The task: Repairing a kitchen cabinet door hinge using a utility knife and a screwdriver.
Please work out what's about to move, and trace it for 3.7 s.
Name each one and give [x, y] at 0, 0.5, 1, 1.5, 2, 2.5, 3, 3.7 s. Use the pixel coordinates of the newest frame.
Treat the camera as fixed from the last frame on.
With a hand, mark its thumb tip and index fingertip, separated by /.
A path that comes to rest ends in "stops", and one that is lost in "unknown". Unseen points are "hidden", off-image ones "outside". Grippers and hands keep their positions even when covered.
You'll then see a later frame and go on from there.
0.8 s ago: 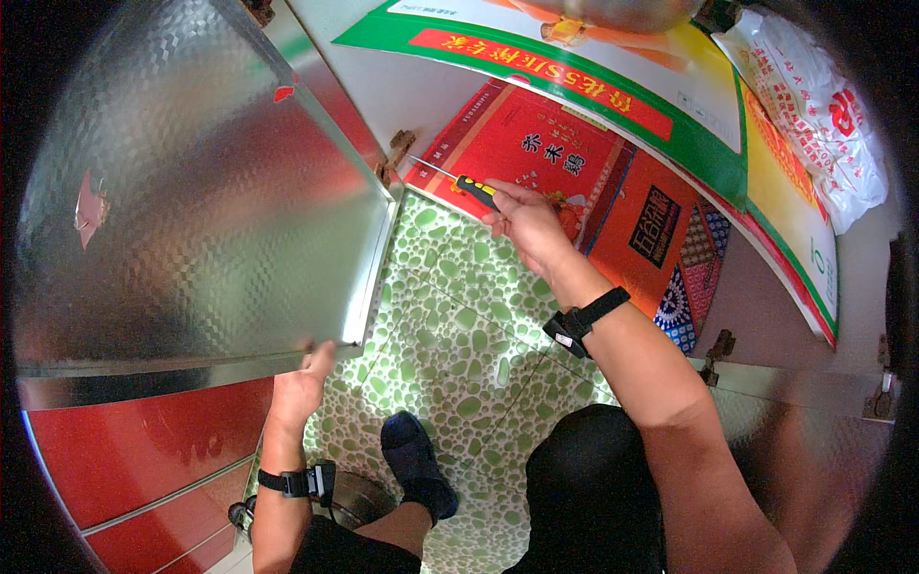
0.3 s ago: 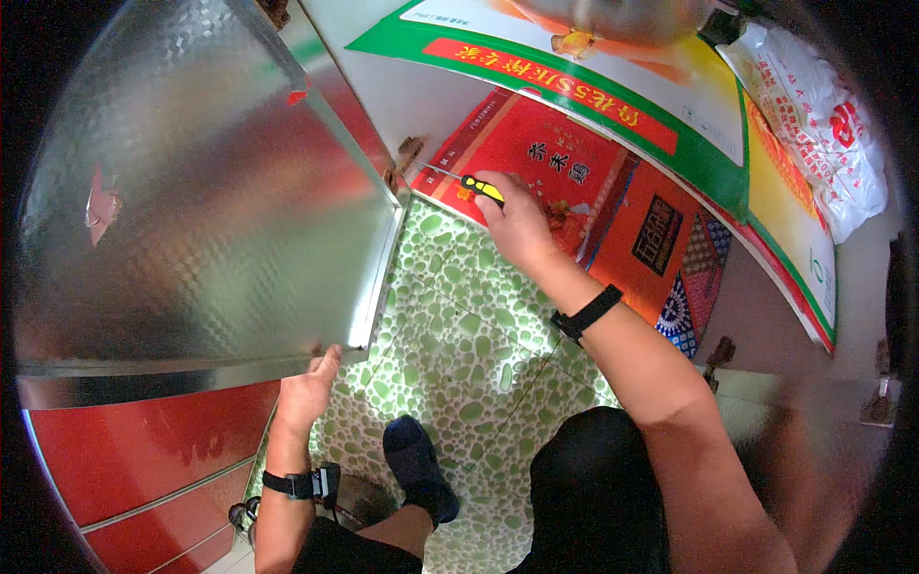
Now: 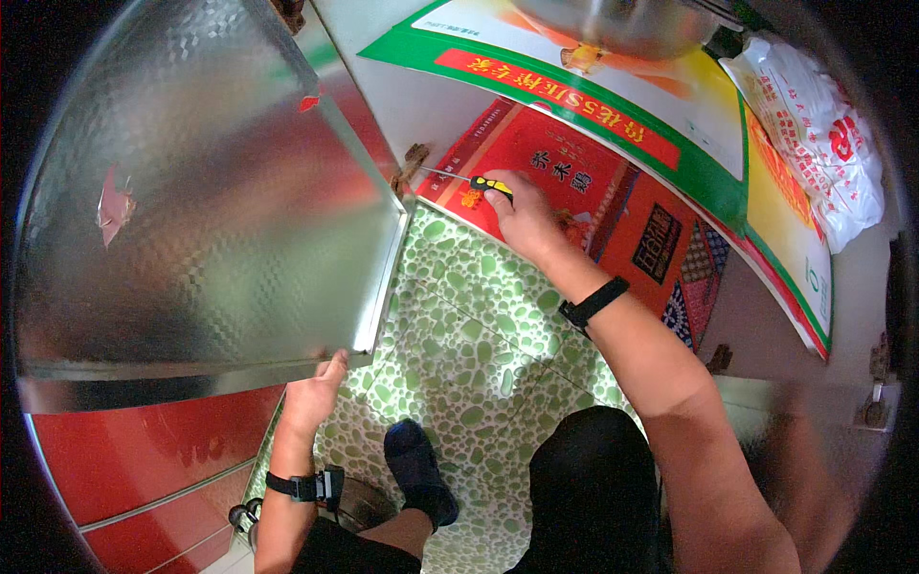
yellow and black screwdriver: [480, 184] [481, 188] [460, 200] [458, 0] [455, 4] [448, 2] outside [501, 120]
metal cabinet door with pink sticker remnant: [201, 218] [202, 222] [228, 194] [219, 191] [216, 193] [216, 195] [223, 194] [239, 186]
left hand: [341, 364]/[338, 357] [348, 367]/[337, 357] [352, 357]/[348, 347] [351, 363]/[345, 348] [346, 350]/[352, 347] [349, 353]/[348, 347] [354, 357]/[352, 343] [375, 353]/[368, 345]
right hand: [488, 192]/[490, 178] [499, 177]/[483, 200] [485, 215]/[485, 198] [494, 23]/outside [490, 26]/outside [485, 36]/outside outside [561, 118]/[506, 146]

